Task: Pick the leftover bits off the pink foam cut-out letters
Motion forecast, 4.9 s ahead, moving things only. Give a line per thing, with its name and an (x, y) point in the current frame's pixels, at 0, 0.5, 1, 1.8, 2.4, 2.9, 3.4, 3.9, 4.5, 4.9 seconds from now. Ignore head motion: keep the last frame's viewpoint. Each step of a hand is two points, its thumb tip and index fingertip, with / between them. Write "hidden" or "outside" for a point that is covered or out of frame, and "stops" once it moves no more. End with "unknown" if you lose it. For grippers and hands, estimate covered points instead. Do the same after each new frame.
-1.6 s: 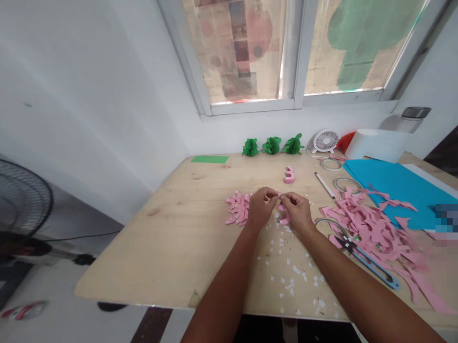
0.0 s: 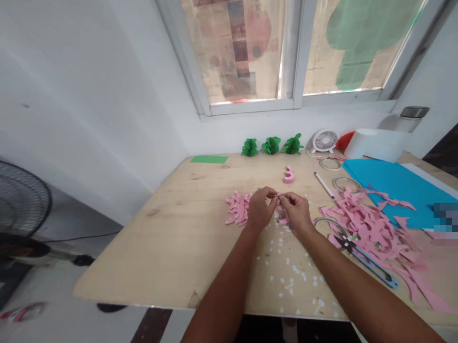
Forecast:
left hand: (275, 199)/(277, 197) (274, 200)/(277, 201) (271, 199)/(275, 198) (275, 199)/(275, 199) (276, 198)/(275, 194) (277, 197)/(274, 196) (274, 199)/(275, 195) (275, 198)/(276, 193) (276, 199)/(276, 199) (283, 203)/(283, 208)

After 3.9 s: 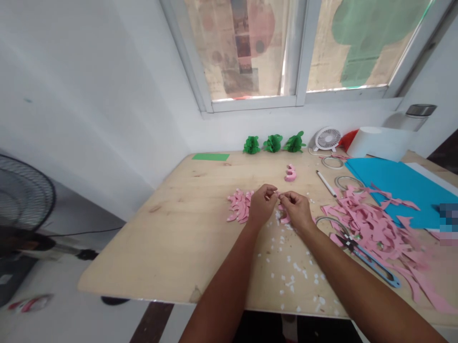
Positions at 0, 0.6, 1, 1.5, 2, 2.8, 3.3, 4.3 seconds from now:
pink foam number 3 cut-out: (282, 208) (285, 205) (287, 203) (286, 201) (279, 194) (279, 192) (277, 193) (278, 189)
left hand: (277, 196)/(277, 191) (277, 196)/(277, 197) (285, 201)/(284, 206) (283, 200)/(283, 203) (277, 194)/(276, 195) (279, 195)/(276, 190) (277, 195)/(274, 190) (277, 197)/(280, 194)
right hand: (279, 196)/(279, 200) (283, 193)/(283, 197) (286, 192)/(286, 194) (288, 190)/(287, 196) (280, 194)/(280, 196) stops

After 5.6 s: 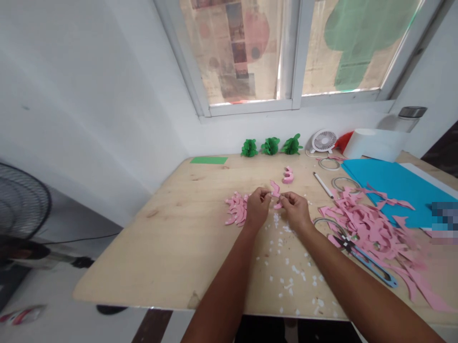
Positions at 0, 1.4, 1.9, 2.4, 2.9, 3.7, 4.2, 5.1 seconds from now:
pink foam number 3 cut-out: (276, 193) (281, 190) (279, 188) stops
left hand: (269, 196)/(271, 196) (279, 205)/(280, 200) (276, 199)/(275, 196) (275, 198)/(276, 196) (275, 200)/(277, 198) stops

